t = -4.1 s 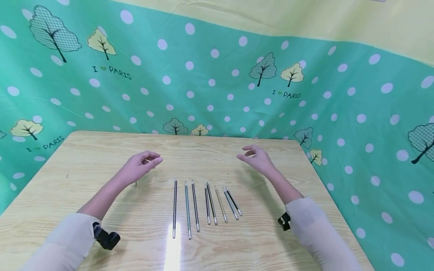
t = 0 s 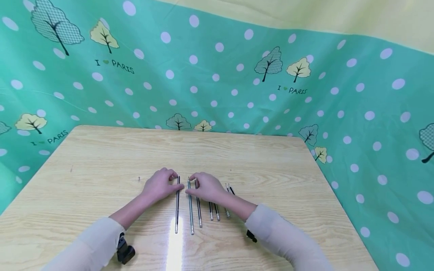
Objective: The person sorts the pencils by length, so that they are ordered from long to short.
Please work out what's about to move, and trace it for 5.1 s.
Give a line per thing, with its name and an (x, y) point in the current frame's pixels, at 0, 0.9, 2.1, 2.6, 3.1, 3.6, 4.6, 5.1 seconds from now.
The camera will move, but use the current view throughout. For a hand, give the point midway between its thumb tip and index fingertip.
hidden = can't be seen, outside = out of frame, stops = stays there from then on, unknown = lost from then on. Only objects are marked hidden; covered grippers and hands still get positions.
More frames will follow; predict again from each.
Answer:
long dark patterned pencil: (178, 204) (167, 197) (161, 193) (162, 191) (166, 187) (173, 184) (186, 180) (188, 180)
teal pencil: (191, 206) (190, 206) (195, 205) (194, 203) (195, 197) (197, 191) (200, 179) (199, 179)
left hand: (176, 182) (169, 178) (166, 174) (166, 171) (168, 166) (173, 163) (182, 158) (185, 158)
right hand: (184, 187) (183, 189) (183, 190) (184, 189) (185, 183) (188, 176) (194, 163) (194, 164)

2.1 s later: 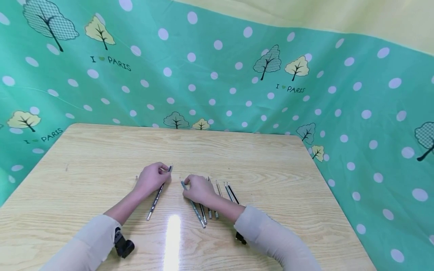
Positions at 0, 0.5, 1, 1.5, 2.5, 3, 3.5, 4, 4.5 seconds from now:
long dark patterned pencil: (159, 192) (160, 190) (164, 186) (171, 183) (184, 179) (187, 179) stops
teal pencil: (193, 204) (193, 202) (194, 196) (196, 190) (199, 178) stops
left hand: (164, 173) (164, 170) (166, 165) (171, 162) (181, 157) (183, 157) stops
right hand: (182, 189) (183, 189) (184, 182) (187, 175) (193, 162) stops

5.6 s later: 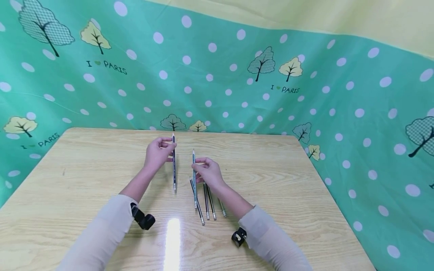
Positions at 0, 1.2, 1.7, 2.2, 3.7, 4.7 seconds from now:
long dark patterned pencil: (174, 163) (161, 165) stops
teal pencil: (195, 180) (198, 178) (200, 177) (196, 173) (172, 164) (170, 166)
left hand: (170, 141) (158, 149) stops
right hand: (189, 164) (194, 164) (195, 162) (192, 157) (169, 149) (167, 152)

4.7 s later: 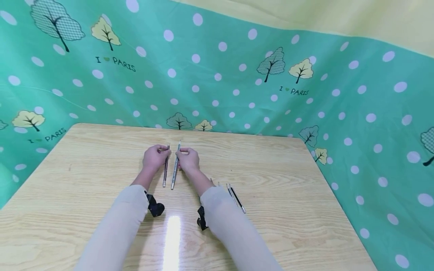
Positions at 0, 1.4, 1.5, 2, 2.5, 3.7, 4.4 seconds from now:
long dark patterned pencil: (166, 166) (164, 166) (164, 166) (166, 167) (169, 168) (177, 166) (177, 166)
left hand: (165, 150) (164, 151) (164, 151) (164, 151) (165, 151) (170, 149) (179, 152)
right hand: (174, 151) (170, 156) (169, 156) (169, 157) (173, 154) (184, 153) (185, 158)

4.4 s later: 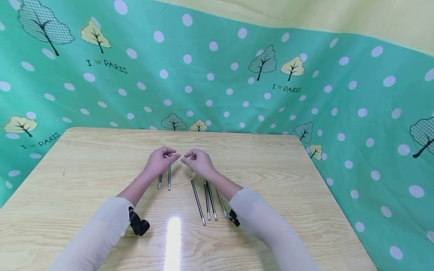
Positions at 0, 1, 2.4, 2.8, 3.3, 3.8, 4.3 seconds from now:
dark blue striped pencil: (198, 202) (198, 202) (198, 202) (198, 202) (199, 202) (189, 200) (186, 198)
left hand: (173, 153) (183, 168) (189, 186) (192, 190) (194, 189) (191, 186) (188, 185)
right hand: (179, 159) (191, 167) (206, 185) (206, 187) stops

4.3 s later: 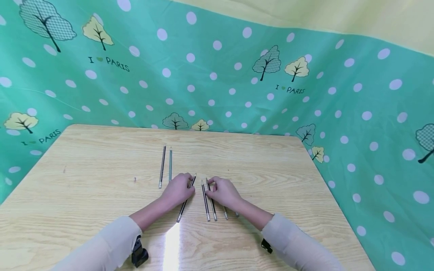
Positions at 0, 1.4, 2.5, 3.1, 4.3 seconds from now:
dark blue striped pencil: (186, 198) (185, 196) (185, 192) (188, 188) (193, 182)
black striped pencil: (212, 199) (214, 198) (212, 192) (211, 187) (205, 184)
left hand: (189, 185) (188, 183) (186, 176) (188, 173) (189, 166)
right hand: (204, 189) (206, 190) (206, 185) (205, 180) (200, 174)

